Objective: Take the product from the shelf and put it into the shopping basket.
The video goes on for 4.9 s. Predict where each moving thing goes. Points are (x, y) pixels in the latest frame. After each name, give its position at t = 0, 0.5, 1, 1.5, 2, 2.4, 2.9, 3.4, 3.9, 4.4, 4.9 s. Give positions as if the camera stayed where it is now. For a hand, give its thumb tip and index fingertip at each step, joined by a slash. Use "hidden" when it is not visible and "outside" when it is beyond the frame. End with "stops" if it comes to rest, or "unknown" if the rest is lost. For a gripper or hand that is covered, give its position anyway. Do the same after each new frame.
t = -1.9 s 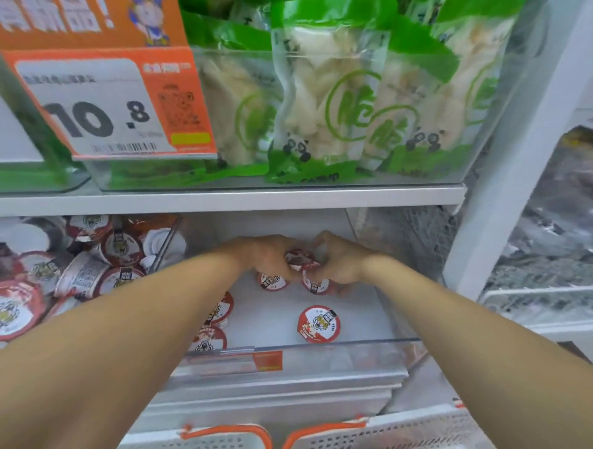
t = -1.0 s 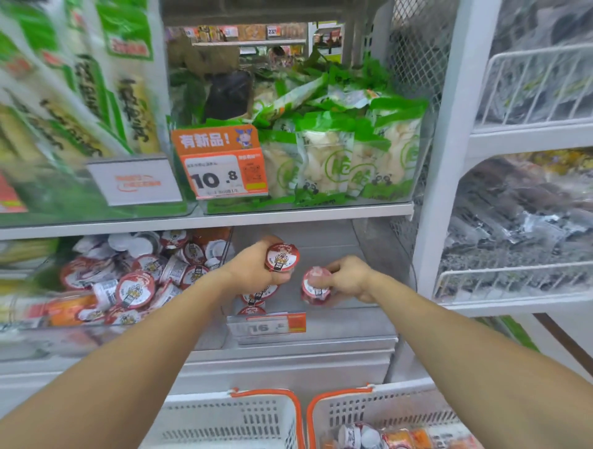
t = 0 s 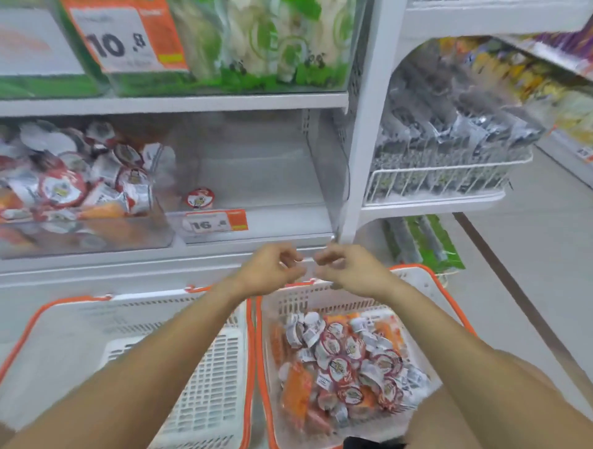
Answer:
small red-lidded cup: (199, 198) (199, 198) (208, 199) (263, 182) (335, 322) hidden hidden hidden hidden hidden hidden
small red-lidded cup: (196, 215) (196, 215) (202, 218) (301, 196) (365, 329) hidden hidden hidden hidden hidden hidden
small red-lidded cups: (63, 188) (63, 188) (63, 188) (63, 188) (63, 188) (63, 188) (63, 188) (47, 188) (60, 190) (35, 173) (290, 334)
small red-lidded cups: hidden hidden hidden hidden hidden hidden hidden (95, 184) (99, 180) (104, 163) (321, 333)
left hand: (305, 270)/(301, 264) (205, 214)/(221, 195) (213, 214)/(212, 203) (276, 178)/(278, 178) (346, 330)/(335, 318) (217, 236)/(216, 229) (103, 203)/(79, 161) (71, 205)/(57, 164) (62, 193)/(47, 178) (35, 167)/(18, 163) (298, 352)/(292, 343)
right hand: (313, 271)/(315, 260) (228, 195)/(235, 185) (210, 226)/(217, 217) (302, 193)/(297, 186) (376, 310)/(368, 309) (256, 241)/(245, 232) (97, 208)/(100, 157) (86, 180)/(76, 166) (67, 205)/(86, 186) (100, 175)/(89, 164) (307, 363)/(311, 345)

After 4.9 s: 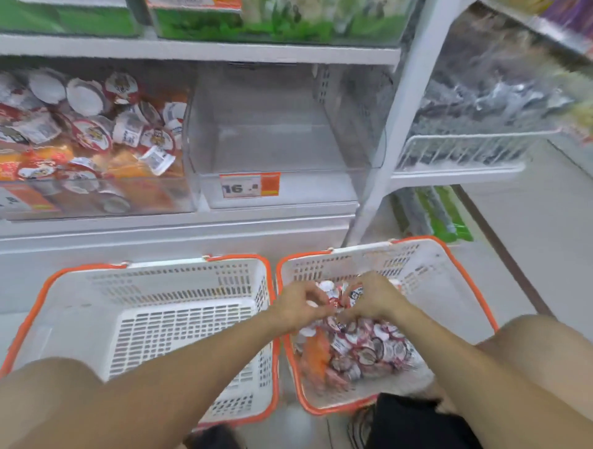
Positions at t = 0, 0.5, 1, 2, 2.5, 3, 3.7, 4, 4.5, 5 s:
small red-lidded cup: hidden hidden (73, 169) (83, 165) (58, 131) (296, 255) hidden hidden hidden hidden
orange snack packet: hidden hidden (130, 183) (110, 153) (96, 135) (330, 281) hidden hidden hidden hidden
small red-lidded cups: hidden hidden hidden hidden hidden hidden hidden (40, 126) (43, 127) (52, 133)
small red-lidded cups: hidden hidden hidden hidden hidden hidden hidden hidden (96, 132) (107, 124)
left hand: (330, 315)/(323, 307) (180, 136)/(180, 137) (98, 176)/(90, 156) (67, 151)/(71, 154) (34, 122)/(32, 108) (291, 242)/(292, 251) (172, 128)/(173, 130) (89, 143)/(39, 109) (70, 134)/(54, 105) (80, 144)/(55, 119)
right hand: (340, 325)/(342, 308) (228, 164)/(217, 143) (106, 166)/(116, 160) (93, 140)/(105, 138) (86, 119)/(87, 107) (322, 260)/(327, 258) (250, 186)/(238, 171) (103, 144)/(84, 93) (79, 147)/(72, 103) (91, 139)/(82, 115)

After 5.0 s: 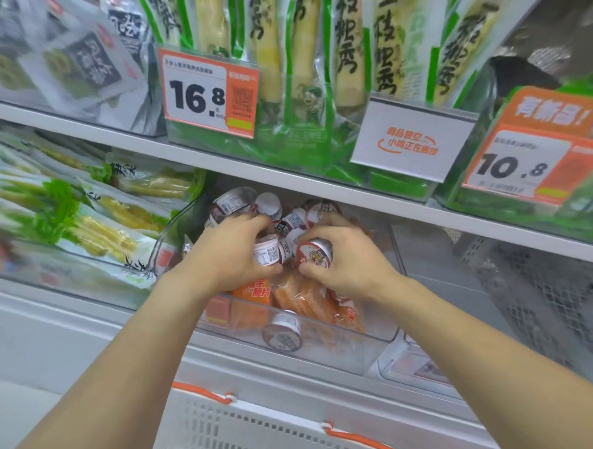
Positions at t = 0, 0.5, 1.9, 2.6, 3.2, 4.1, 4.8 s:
small red-lidded cups: (266, 252) (272, 245) (262, 243) (288, 232) outside hidden hidden
small red-lidded cups: (314, 255) (303, 252) (301, 266) (345, 260) outside hidden hidden
small red-lidded cups: hidden hidden hidden hidden (356, 302) (356, 302) (329, 286)
left hand: (285, 269)/(270, 237) (293, 264)/(284, 239) (279, 260)/(276, 230) (299, 247)/(305, 219) outside (345, 275)/(317, 243) (295, 279)/(285, 240)
right hand: (301, 268)/(298, 242) (296, 279)/(290, 214) (293, 278)/(293, 258) (332, 276)/(330, 243) outside (413, 315)/(395, 277) (312, 308)/(310, 239)

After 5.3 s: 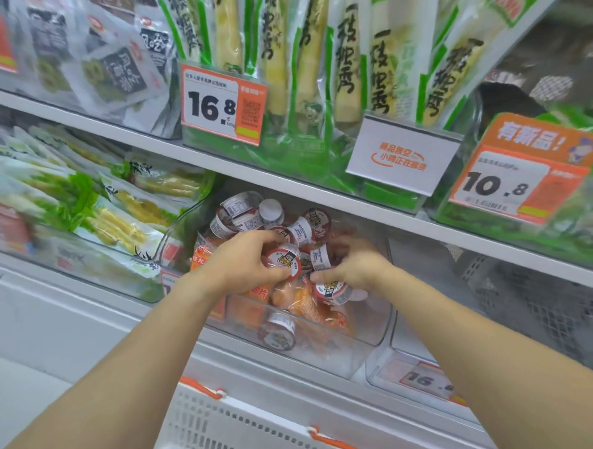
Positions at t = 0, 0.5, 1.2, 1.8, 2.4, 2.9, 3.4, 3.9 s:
red-lidded cup and orange packet: (282, 261) (278, 242) (286, 236) (287, 227) outside outside hidden hidden
small red-lidded cups: (327, 274) (332, 263) (329, 274) (347, 277) outside hidden hidden hidden
left hand: (292, 271)/(287, 240) (290, 251)/(282, 225) (289, 246)/(284, 220) (295, 218)/(276, 195) outside outside (335, 307)/(307, 274) (256, 290)/(258, 254)
right hand: (308, 285)/(325, 247) (317, 257)/(324, 236) (318, 267)/(330, 236) (336, 265)/(355, 229) outside outside (392, 322)/(383, 296) (274, 308)/(277, 257)

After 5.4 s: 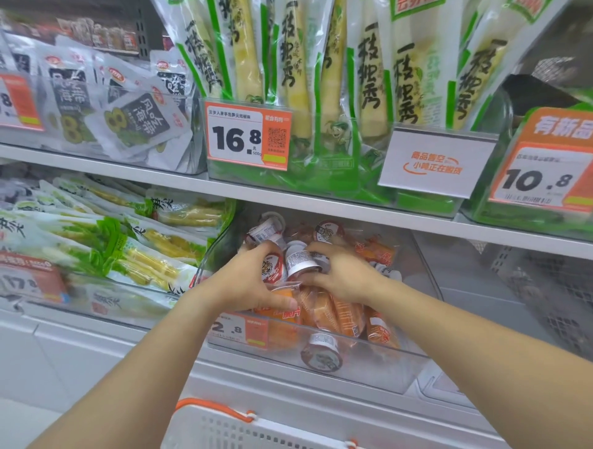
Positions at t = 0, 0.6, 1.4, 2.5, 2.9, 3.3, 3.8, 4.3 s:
red-lidded cup and orange packet: (272, 276) (271, 273) (276, 263) outside hidden hidden hidden hidden
small cups and orange packets: (310, 276) (321, 274) (367, 284) outside outside hidden hidden hidden
small red-lidded cups: hidden hidden hidden hidden hidden (473, 321) (375, 287) (373, 295)
left hand: (298, 305)/(283, 251) (296, 302)/(290, 257) (295, 289)/(290, 237) outside outside (399, 316)/(386, 313) (336, 295)/(315, 271) (328, 302)/(326, 273)
right hand: (297, 281)/(301, 250) (313, 274)/(310, 248) (352, 279)/(358, 249) outside outside (498, 362)/(480, 337) (370, 322)/(368, 290) (385, 325)/(351, 280)

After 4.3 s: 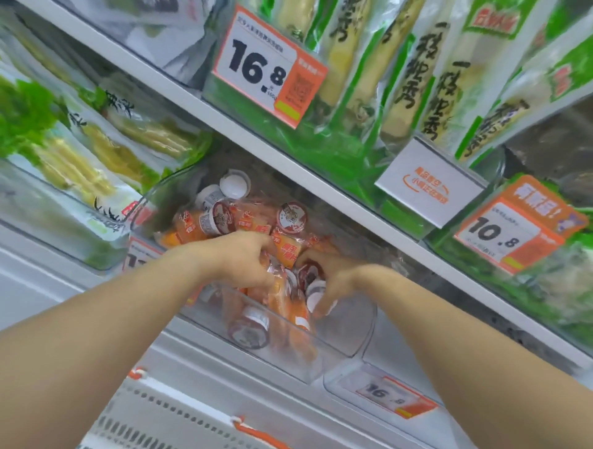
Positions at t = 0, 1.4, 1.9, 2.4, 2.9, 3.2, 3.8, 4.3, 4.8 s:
orange snack packets: (273, 287) (271, 292) (275, 284) (280, 265) (294, 249) (403, 300) outside outside hidden
small red-lidded cups: (314, 287) (314, 286) (310, 291) (316, 270) (325, 281) (424, 342) outside hidden hidden
left hand: (273, 280)/(280, 252) (281, 277)/(273, 248) (286, 305)/(288, 260) (289, 263)/(295, 227) (301, 264)/(318, 222) (399, 321)/(425, 261) outside outside (272, 281)/(259, 258)
right hand: (315, 318)/(297, 267) (317, 311)/(298, 272) (301, 306)/(291, 269) (298, 285)/(304, 238) (299, 287)/(330, 245) (388, 350)/(420, 289) outside outside (337, 311)/(336, 285)

